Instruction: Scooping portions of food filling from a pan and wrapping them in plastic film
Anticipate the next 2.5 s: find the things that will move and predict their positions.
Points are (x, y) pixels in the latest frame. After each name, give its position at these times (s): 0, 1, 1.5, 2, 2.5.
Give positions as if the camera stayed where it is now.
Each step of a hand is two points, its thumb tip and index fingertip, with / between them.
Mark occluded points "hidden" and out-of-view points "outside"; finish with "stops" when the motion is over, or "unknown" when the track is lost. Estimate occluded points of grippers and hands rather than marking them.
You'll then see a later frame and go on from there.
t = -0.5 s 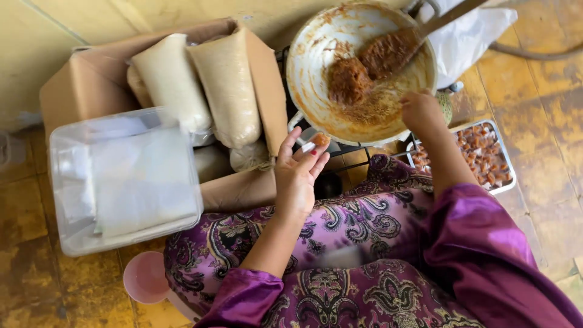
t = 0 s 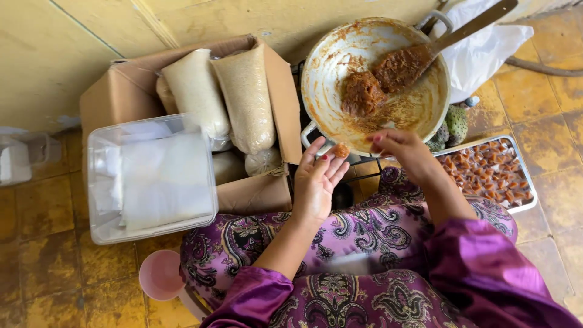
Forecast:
clear plastic film with a portion of brown filling: (340, 150) (385, 187) (414, 209) (422, 219) (452, 271)
left hand: (327, 157)/(322, 139) (378, 180)/(381, 176) (418, 226)/(421, 198) (428, 232)/(424, 208) (445, 278)/(447, 253)
right hand: (377, 139)/(367, 140) (412, 196)/(395, 183) (439, 215)/(435, 190) (435, 226)/(440, 226) (474, 278)/(470, 229)

